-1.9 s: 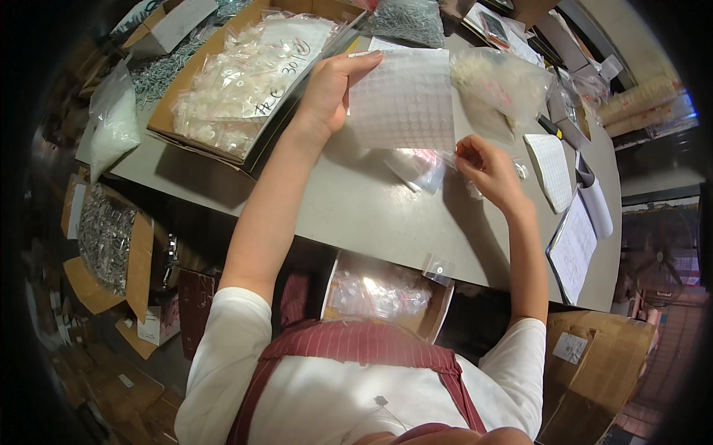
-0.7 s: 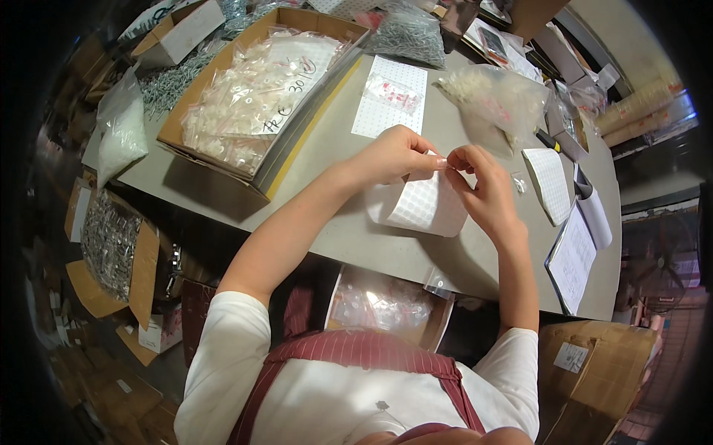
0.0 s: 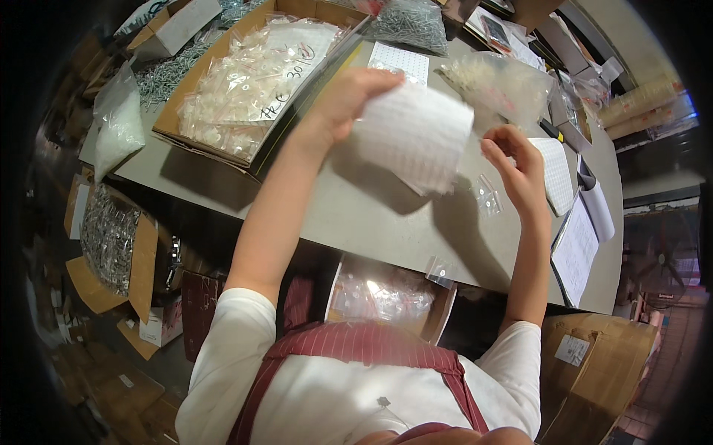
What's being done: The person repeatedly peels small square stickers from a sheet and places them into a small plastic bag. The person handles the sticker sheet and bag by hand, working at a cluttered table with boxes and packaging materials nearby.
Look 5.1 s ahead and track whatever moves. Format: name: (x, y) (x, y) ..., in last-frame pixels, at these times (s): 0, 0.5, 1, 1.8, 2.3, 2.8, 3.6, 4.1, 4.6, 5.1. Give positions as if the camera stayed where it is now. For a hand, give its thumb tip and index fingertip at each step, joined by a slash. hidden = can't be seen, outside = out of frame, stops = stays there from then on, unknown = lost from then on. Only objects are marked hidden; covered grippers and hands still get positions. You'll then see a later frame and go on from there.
white sheet of dot stickers: (414, 136) (387, 103) (397, 107) (399, 99) (397, 98) (414, 129) (438, 220) (434, 214) stops
small clear zip bag: (488, 200) (488, 200) (488, 200) (488, 200) (486, 214) (426, 312) hidden hidden hidden hidden
small clear zip bag: (483, 186) (483, 186) (483, 186) (483, 186) (478, 205) hidden hidden hidden hidden hidden
small clear zip bag: hidden (463, 159) (473, 161) stops
left hand: (400, 75)/(406, 82) (354, 49)/(367, 55) (358, 52)/(376, 53) (358, 49)/(374, 53) (353, 51)/(371, 53) (391, 69)/(406, 78) (451, 169)/(452, 170) (449, 163)/(444, 160) (448, 155)/(440, 155) (449, 154)/(443, 152)
right hand: (486, 144)/(486, 143) (462, 166)/(466, 164) (486, 175)/(500, 177) (484, 173)/(494, 164) (496, 204)/(493, 190) (498, 291)/(464, 282) (469, 187)/(472, 172) (457, 183)/(463, 168) (463, 174)/(466, 165) (462, 175)/(469, 157)

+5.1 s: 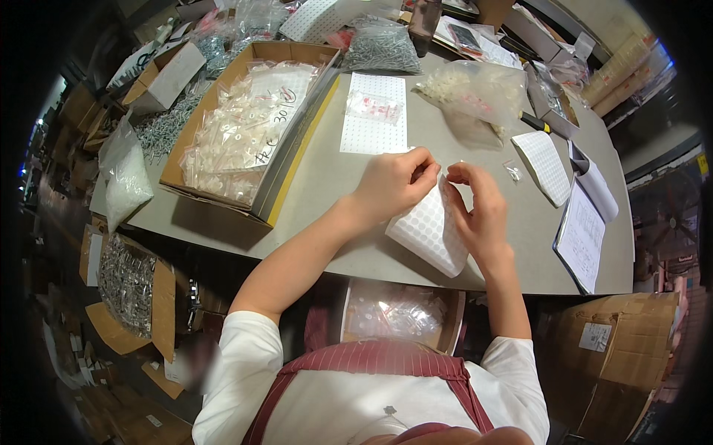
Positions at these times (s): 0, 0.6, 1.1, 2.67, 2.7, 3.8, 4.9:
white sheet of dot stickers: (429, 227) (428, 215) (415, 181) (395, 143) (397, 147) (426, 249) (381, 144)
small clear zip bag: (466, 170) (464, 171) (475, 209) (464, 207) (464, 206) hidden (471, 217)
left hand: (435, 169)/(429, 168) (417, 162)/(410, 165) (384, 110)/(391, 124) (353, 92)/(369, 97) (355, 93)/(371, 97) (439, 192)/(437, 200) (350, 92)/(364, 95)
right hand: (451, 187)/(455, 169) (472, 167)/(473, 153) (489, 195)/(487, 183) (474, 210)/(478, 209) (473, 209)/(477, 209) (445, 205)/(449, 193) (477, 212)/(483, 179)

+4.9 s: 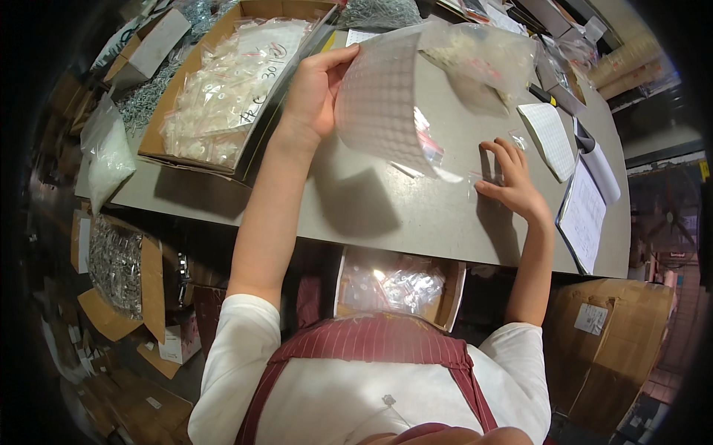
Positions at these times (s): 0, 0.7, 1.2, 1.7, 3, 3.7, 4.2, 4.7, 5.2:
white sheet of dot stickers: (381, 102) (422, 157) (425, 153) (431, 165) (442, 164) (449, 170) (448, 169) (447, 166) (448, 172)
small clear zip bag: (474, 185) (450, 247) (450, 245) hidden hidden hidden hidden hidden hidden
left hand: (348, 46)/(364, 50) (406, 86)/(408, 97) (405, 83)/(407, 97) (424, 100)/(419, 106) (430, 140)/(439, 123) (441, 157)/(444, 140) (440, 154)/(445, 140) (432, 146)/(440, 130) (434, 156)/(444, 141)
right hand: (479, 180)/(487, 146) (513, 174)/(498, 147) (473, 244)/(452, 241) (483, 172)/(492, 148) (487, 161)/(481, 155) (494, 163)/(485, 158) (487, 165)/(481, 161) (485, 173)/(478, 167) (489, 176)/(483, 172)

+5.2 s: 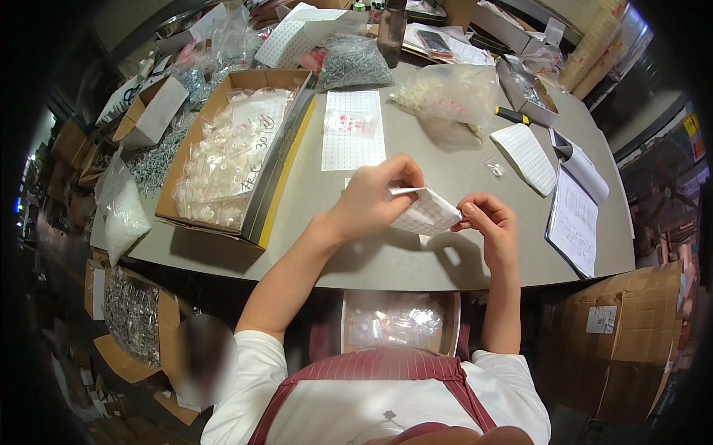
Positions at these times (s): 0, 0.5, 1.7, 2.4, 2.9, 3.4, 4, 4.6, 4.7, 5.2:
white sheet of dot stickers: (427, 211) (419, 217) (434, 208) (459, 250) (449, 264) (450, 275) (451, 281) (447, 297) (447, 298) (452, 295)
left hand: (411, 199)/(417, 185) (408, 197)/(410, 184) (402, 185)/(399, 161) (439, 243)/(450, 233) (430, 252)/(440, 246) (429, 254)/(435, 248) (431, 262)/(433, 259) (430, 266)/(423, 271) (431, 267)/(423, 271) (424, 269)/(430, 263)
right hand: (467, 207)/(461, 205) (461, 217)/(455, 212) (485, 213)/(476, 210) (459, 246)/(461, 235) (458, 261)/(451, 246) (447, 256)/(447, 250) (448, 263)/(448, 258) (446, 266)/(447, 263) stops

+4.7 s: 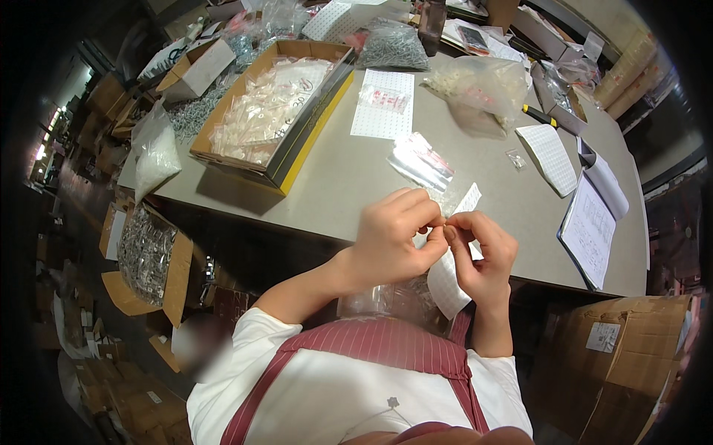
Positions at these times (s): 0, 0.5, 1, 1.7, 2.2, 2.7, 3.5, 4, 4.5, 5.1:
white sheet of dot stickers: (448, 261) (453, 260) (448, 253) (431, 233) (385, 224) (380, 229) (374, 215) (382, 223) (408, 219) (405, 229)
small clear zip bag: hidden hidden hidden hidden (441, 179) (464, 195) (433, 256) hidden hidden hidden
left hand: (436, 227)/(428, 228) (430, 229)/(436, 224) (438, 223)/(445, 215) (433, 213)/(427, 209) (383, 188)/(380, 193) (370, 192)/(372, 196) (355, 176)/(360, 181) (370, 199)/(369, 188) (413, 235)/(422, 177) (400, 228)/(409, 184)
right hand: (451, 230)/(452, 227) (450, 233)/(451, 226) (464, 240)/(462, 234) (456, 208)/(459, 202) (449, 190)/(450, 184) (477, 199)/(479, 198) (445, 258)/(452, 211) (428, 226)/(429, 209) (431, 228)/(435, 189) (431, 234)/(425, 202)

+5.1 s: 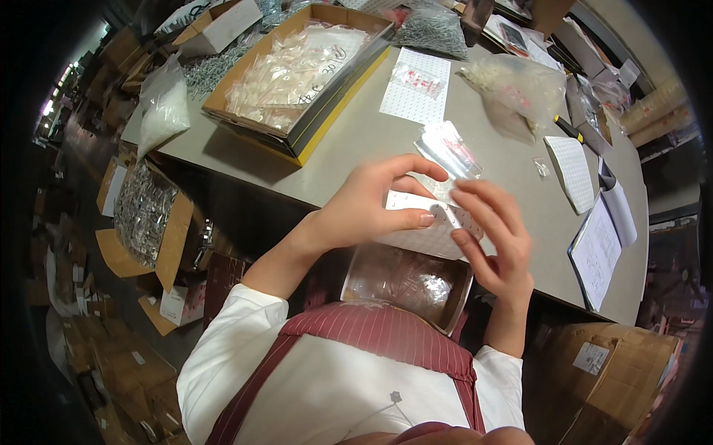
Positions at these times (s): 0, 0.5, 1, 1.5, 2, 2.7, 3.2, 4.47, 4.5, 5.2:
white sheet of dot stickers: (432, 222) (423, 214) (428, 229) (423, 229) (417, 227) (421, 222) (425, 221) stops
small clear zip bag: hidden hidden hidden hidden hidden (471, 173) (489, 174) (489, 185) stops
left hand: (428, 222)/(442, 176) (423, 219)/(439, 185) (414, 204)/(418, 197) (411, 198)/(412, 196) (416, 191)/(414, 188) (422, 182)/(414, 181) (423, 183)/(413, 183) (422, 179)/(424, 181) stops
right hand: (457, 232)/(458, 199) (446, 228)/(450, 204) (452, 226)/(455, 219) (461, 215)/(463, 205) (442, 201)/(446, 192) (481, 181)/(482, 177) (495, 179)/(501, 174) (491, 177)/(491, 161) (485, 175)/(484, 156) (479, 183)/(506, 158)

